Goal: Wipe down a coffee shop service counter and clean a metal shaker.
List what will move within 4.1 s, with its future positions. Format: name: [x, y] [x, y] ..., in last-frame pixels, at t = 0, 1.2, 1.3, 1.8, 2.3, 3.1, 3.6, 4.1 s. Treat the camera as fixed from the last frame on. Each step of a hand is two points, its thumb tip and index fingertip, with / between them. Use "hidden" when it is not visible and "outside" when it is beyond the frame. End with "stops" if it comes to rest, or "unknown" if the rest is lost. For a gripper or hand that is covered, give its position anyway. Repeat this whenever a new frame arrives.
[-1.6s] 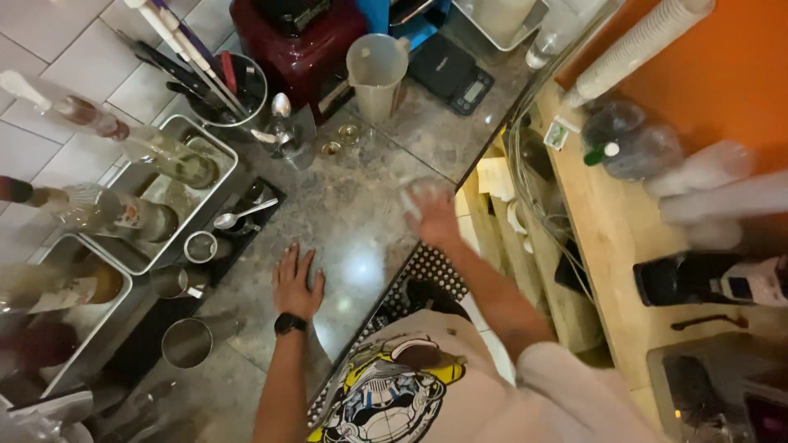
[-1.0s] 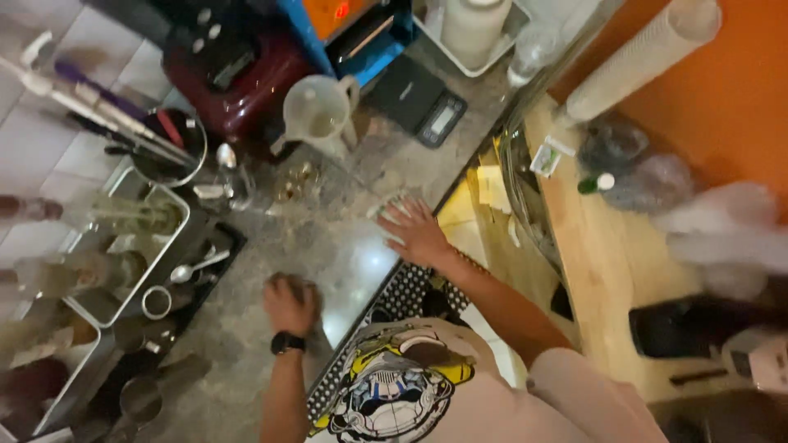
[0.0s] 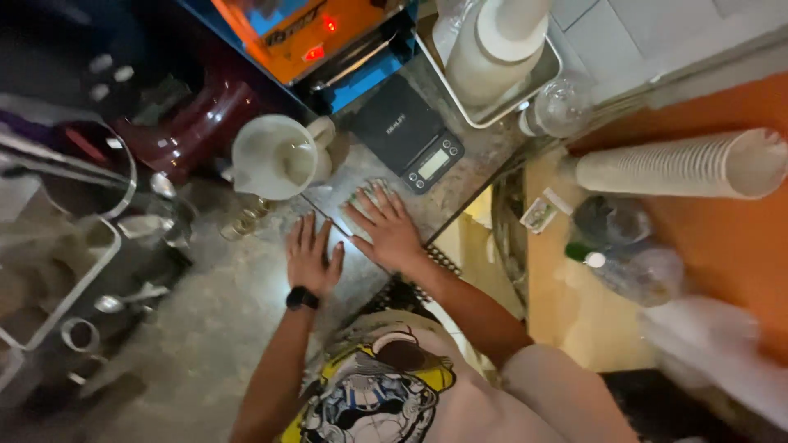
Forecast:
folded green-striped white cloth: [368, 203] [374, 207] [365, 220] [380, 227] [357, 240] [298, 289] [344, 253] [293, 283]
left hand: [343, 245]/[331, 220] [340, 245]/[327, 217] [340, 247]/[324, 216] [341, 251]/[321, 221] [341, 248]/[319, 218] [335, 300]/[313, 277] [376, 273]/[350, 238] [332, 294]/[300, 265]
right hand: [351, 238]/[346, 206] [360, 238]/[354, 208] [353, 251]/[346, 222] [360, 254]/[355, 227] [370, 255]/[378, 221] [398, 241]/[402, 209] [399, 242]/[401, 209] [399, 247]/[402, 212]

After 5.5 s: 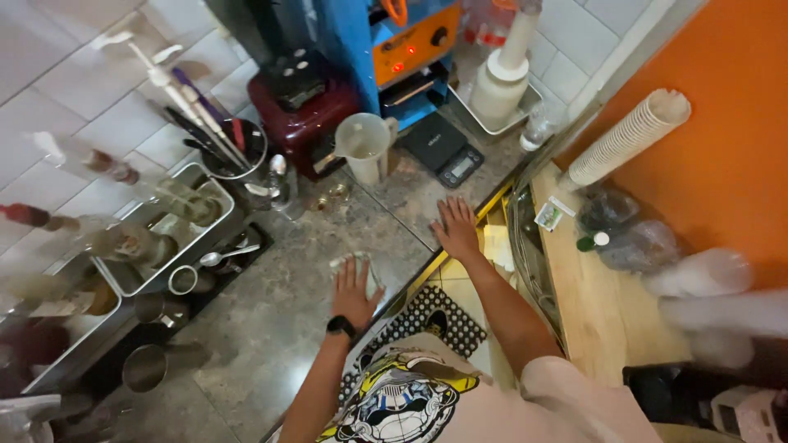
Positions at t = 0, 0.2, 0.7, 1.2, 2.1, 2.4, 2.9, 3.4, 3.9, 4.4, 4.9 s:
folded green-striped white cloth: [355, 274] [321, 302] [327, 287] [395, 249] [365, 242] [321, 325] [351, 266] [352, 265] [398, 233] stops
small clear shot glass: [323, 203] [323, 203] [323, 203] [323, 203] [323, 203] [323, 203] [323, 203] [323, 203] [323, 203] [319, 197] [334, 184]
small clear shot glass: [340, 192] [340, 192] [340, 192] [340, 192] [340, 192] [340, 192] [340, 192] [340, 192] [340, 192] [334, 185] [346, 171]
left hand: [381, 288]/[363, 259] [354, 311]/[330, 284] [326, 300]/[313, 277] [284, 355]/[268, 332] [283, 351]/[270, 329] [283, 351]/[263, 330] [283, 349]/[265, 330] [285, 350]/[269, 329] [287, 349]/[269, 327] [295, 349]/[276, 326] [296, 348]/[278, 324]
right hand: [431, 223]/[437, 201] [428, 225]/[438, 204] [343, 299]/[342, 271] [377, 271]/[383, 243] [349, 264]/[348, 238] [316, 353]/[302, 329] [336, 292]/[341, 262] [339, 288]/[336, 262] [353, 251]/[360, 220] [318, 213]/[351, 180] [329, 197]/[368, 171]

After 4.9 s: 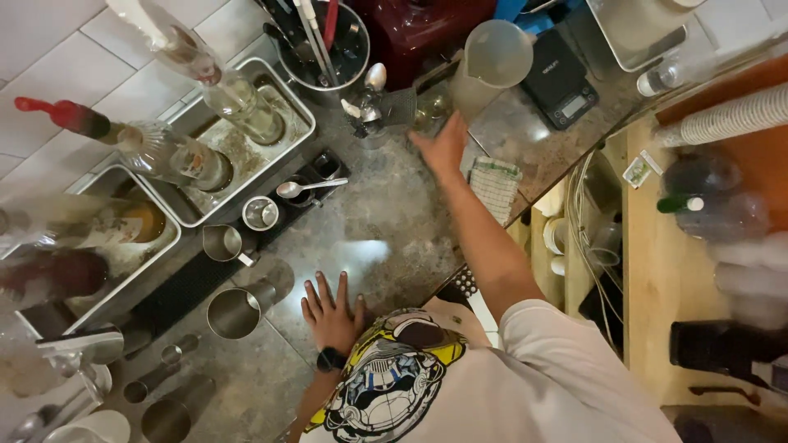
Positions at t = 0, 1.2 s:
folded green-striped white cloth: [494, 190] [422, 196]
left hand: [363, 300]/[345, 273] [350, 296]/[318, 293]
right hand: [407, 135]/[456, 111] [403, 211]/[398, 187]

